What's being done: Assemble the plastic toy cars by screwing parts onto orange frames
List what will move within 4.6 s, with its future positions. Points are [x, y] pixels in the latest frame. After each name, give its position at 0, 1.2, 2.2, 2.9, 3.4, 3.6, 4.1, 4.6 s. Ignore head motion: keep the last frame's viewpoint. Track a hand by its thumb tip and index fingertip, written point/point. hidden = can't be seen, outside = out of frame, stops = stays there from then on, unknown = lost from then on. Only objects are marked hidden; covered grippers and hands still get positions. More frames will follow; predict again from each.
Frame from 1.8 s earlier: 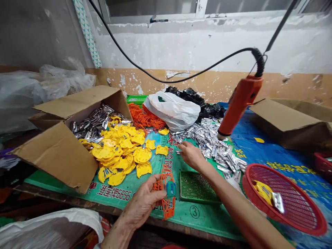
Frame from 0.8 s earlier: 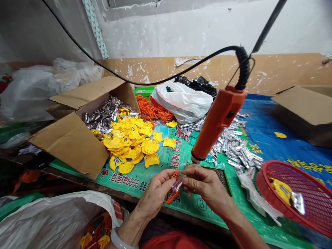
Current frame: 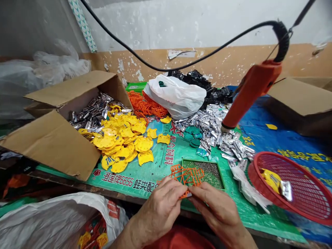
orange plastic car frame: [187, 178] [186, 181] [184, 181] [189, 186] [188, 189] [189, 190] [189, 196] [189, 197]
left hand: [177, 197]/[193, 194] [184, 203]/[195, 198] [183, 201]/[191, 199] [177, 198]/[183, 200] [178, 204]/[185, 209] [179, 206]/[187, 205] [181, 211]/[187, 214] [181, 211]/[184, 215]
right hand: [192, 197]/[185, 192] [197, 200]/[192, 202] [196, 199]/[190, 201] [200, 204]/[195, 201] [200, 206]/[193, 204] [201, 209]/[195, 206] [202, 215]/[194, 213] [202, 216]/[194, 214]

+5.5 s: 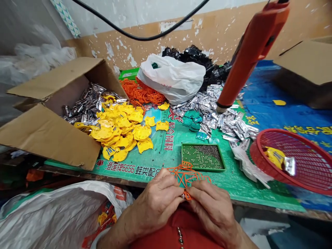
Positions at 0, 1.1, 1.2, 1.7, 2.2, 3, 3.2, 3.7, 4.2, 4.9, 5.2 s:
orange plastic car frame: [186, 178] [180, 174] [181, 174] [169, 185] [167, 182] [169, 183] stops
orange electric screwdriver: [250, 59] [250, 59] [250, 59] [250, 59] [250, 59] [191, 79] [219, 103] [231, 119] [232, 120] [231, 119] [254, 105]
left hand: [181, 195]/[187, 198] [173, 187]/[178, 188] [174, 190]/[179, 193] [174, 179]/[174, 188] [172, 174]/[172, 176] [177, 173]/[176, 176] stops
right hand: [191, 195]/[184, 195] [187, 187]/[188, 194] [186, 187]/[190, 197] [213, 151]/[220, 134] [214, 77]/[256, 37] [165, 100]/[172, 83] [187, 121]/[194, 111] [197, 131]/[207, 116] [197, 132]/[207, 117] [199, 132]/[206, 125] [204, 127]/[213, 117]

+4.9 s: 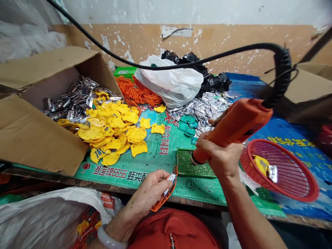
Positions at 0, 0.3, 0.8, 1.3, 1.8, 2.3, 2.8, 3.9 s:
orange electric screwdriver: [232, 129] [258, 119] [234, 131] [232, 132] [232, 133] [254, 121] [232, 124] [237, 130]
right hand: [198, 139]/[206, 132] [206, 136]/[215, 126] [198, 141]/[207, 129] [196, 142]/[206, 131] [195, 143]/[204, 139] [208, 135]/[222, 122] [182, 151]/[190, 127] [180, 158]/[184, 157]

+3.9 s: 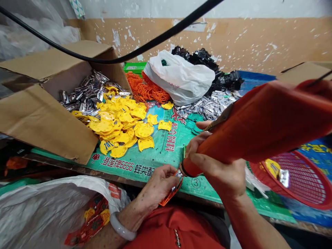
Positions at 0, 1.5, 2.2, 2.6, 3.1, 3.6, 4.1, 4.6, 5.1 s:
orange plastic car frame: [173, 192] [172, 183] [172, 182] [174, 182] [174, 185] [174, 187] [174, 187] [175, 172] [174, 170]
orange electric screwdriver: [257, 127] [260, 135] [260, 136] [266, 135] [265, 139] [254, 139] [262, 138] [261, 137] [261, 142]
silver plastic toy part: [177, 178] [176, 172] [175, 172] [178, 167] hidden hidden hidden [178, 173] [176, 170]
left hand: [185, 177]/[181, 177] [180, 172]/[178, 167] [180, 172]/[176, 162] [179, 173]/[184, 173] [186, 179]/[192, 176] [185, 178]/[187, 181] [183, 178]/[186, 181] [183, 185]/[178, 160] [182, 180]/[180, 170]
right hand: [192, 153]/[196, 152] [211, 146]/[225, 125] [211, 146]/[224, 129] [214, 146]/[226, 129] [230, 150]/[236, 120] [220, 152]/[225, 120] [213, 157]/[219, 133] [216, 155]/[224, 119] [206, 158]/[215, 134]

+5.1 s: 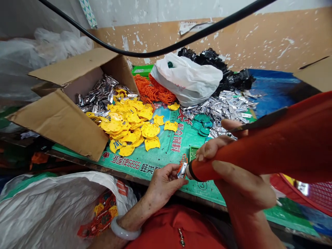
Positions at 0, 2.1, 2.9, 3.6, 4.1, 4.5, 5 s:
orange plastic car frame: [181, 170] [175, 170] [178, 182] [172, 161] [172, 152] [171, 152] [166, 152]
orange electric screwdriver: [270, 142] [294, 116] [257, 63] stops
silver plastic toy part: [182, 170] [172, 164] hidden hidden hidden hidden hidden
left hand: [188, 181]/[186, 171] [173, 163]/[174, 161] [161, 170]/[162, 154] [173, 160]/[176, 163] [167, 151]/[168, 153] [166, 151]/[166, 151] [162, 151]/[163, 152]
right hand: [212, 158]/[222, 134] [236, 130]/[243, 122] [183, 182]/[175, 178] [174, 161]/[171, 163] unknown

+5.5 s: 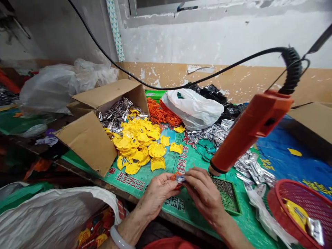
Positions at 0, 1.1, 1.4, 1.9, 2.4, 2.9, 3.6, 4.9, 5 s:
orange plastic car frame: [175, 181] [194, 180] [195, 182] [191, 187] [191, 184] [181, 179] [160, 171] [157, 166] [156, 165]
silver plastic toy part: [181, 178] [191, 190] [190, 191] [187, 190] [184, 194] [184, 184] hidden hidden hidden
left hand: [181, 181]/[181, 179] [190, 194]/[193, 183] [190, 197]/[195, 184] [186, 192]/[192, 186] [184, 186]/[189, 184] [175, 176]/[175, 179] [151, 167]/[156, 171] unknown
right hand: [187, 183]/[182, 178] [199, 193]/[198, 192] [198, 192]/[197, 193] [194, 188]/[195, 193] [193, 192]/[195, 198] [191, 182]/[193, 186] [194, 173]/[189, 166] [161, 131]/[163, 128] [162, 131]/[164, 130]

